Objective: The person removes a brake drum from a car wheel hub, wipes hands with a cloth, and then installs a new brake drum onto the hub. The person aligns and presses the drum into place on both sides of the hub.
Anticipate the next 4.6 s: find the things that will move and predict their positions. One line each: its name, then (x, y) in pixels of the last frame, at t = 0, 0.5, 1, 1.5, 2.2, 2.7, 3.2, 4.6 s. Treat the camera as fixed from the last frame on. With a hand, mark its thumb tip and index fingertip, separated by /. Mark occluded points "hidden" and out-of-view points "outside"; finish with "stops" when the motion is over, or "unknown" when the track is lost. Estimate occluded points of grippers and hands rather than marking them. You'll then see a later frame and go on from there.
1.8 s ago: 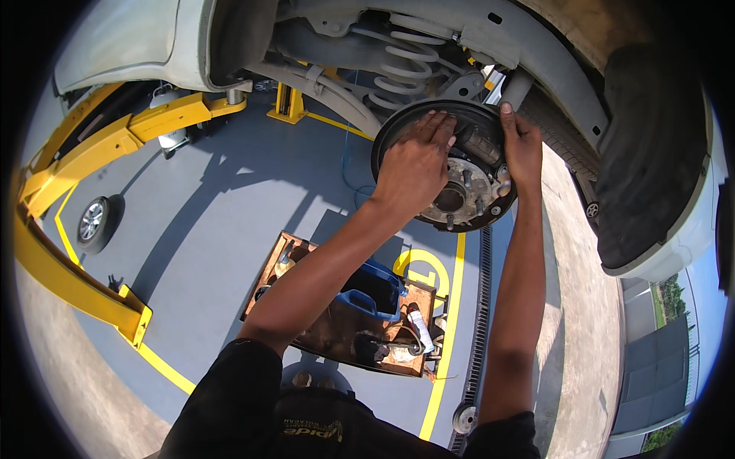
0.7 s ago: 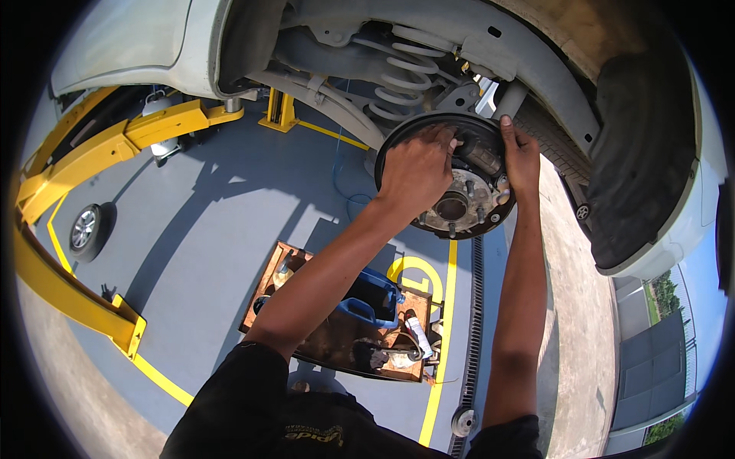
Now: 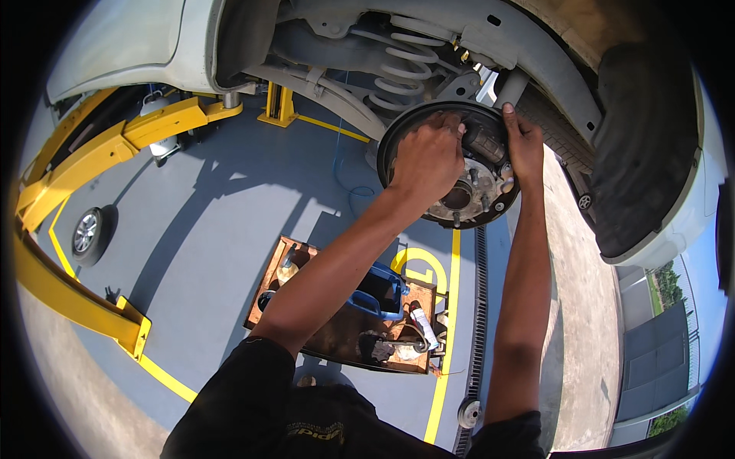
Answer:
small piece of sandpaper: (452, 120) (423, 131) (424, 131) (454, 129) (416, 139) (392, 168) (429, 132) (402, 152)
left hand: (449, 133)/(450, 120) (427, 135)/(427, 125) (424, 132)/(426, 122) (438, 147)/(445, 127) (399, 165)/(406, 144) (397, 158)/(399, 140) (423, 150)/(427, 131) (408, 153)/(415, 133)

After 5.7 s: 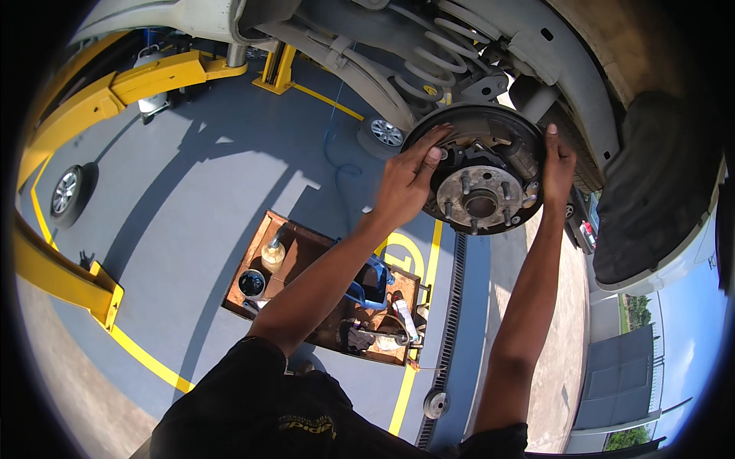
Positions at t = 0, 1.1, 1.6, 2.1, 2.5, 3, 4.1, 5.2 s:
small piece of sandpaper: (440, 140) (419, 142) (448, 135) (429, 148) (410, 178) (417, 187) (424, 159) (472, 128)
left hand: (439, 148)/(445, 130) (415, 160)/(421, 143) (434, 163)/(440, 125) (437, 168)/(446, 124) (416, 188)/(412, 148) (417, 207)/(411, 177) (430, 177)/(432, 141) (445, 147)/(448, 124)
right hand: (548, 123)/(540, 133) (547, 124)/(539, 131) (546, 123)/(539, 130) (545, 123)/(539, 130) (548, 123)/(539, 133) (553, 124)/(548, 152) (547, 124)/(540, 137) (545, 122)/(533, 129)

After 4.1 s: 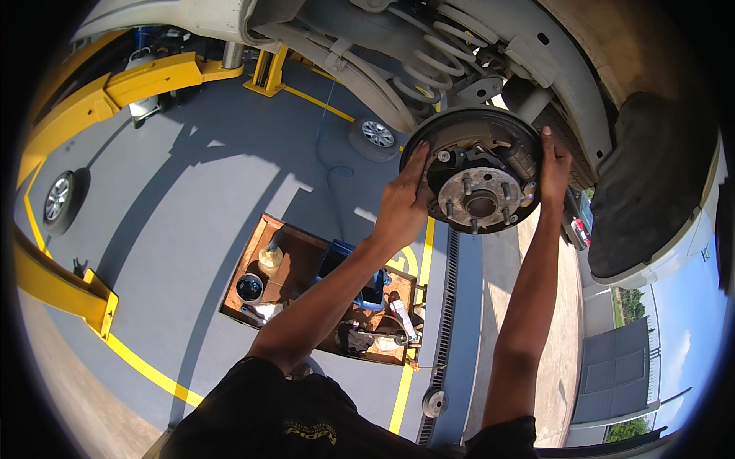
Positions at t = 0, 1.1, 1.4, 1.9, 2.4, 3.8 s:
small piece of sandpaper: (425, 161) (472, 130) (482, 134) (405, 204) (425, 158) (469, 124)
left hand: (431, 178)/(432, 143) (446, 149)/(449, 127) (456, 147)/(460, 124) (403, 185)/(402, 172) (415, 181)/(409, 159) (465, 128)/(451, 111)
right hand: (543, 126)/(535, 138) (541, 124)/(529, 130) (541, 124)/(528, 129) (540, 124)/(530, 131) (541, 123)/(533, 133) (537, 122)/(516, 123)

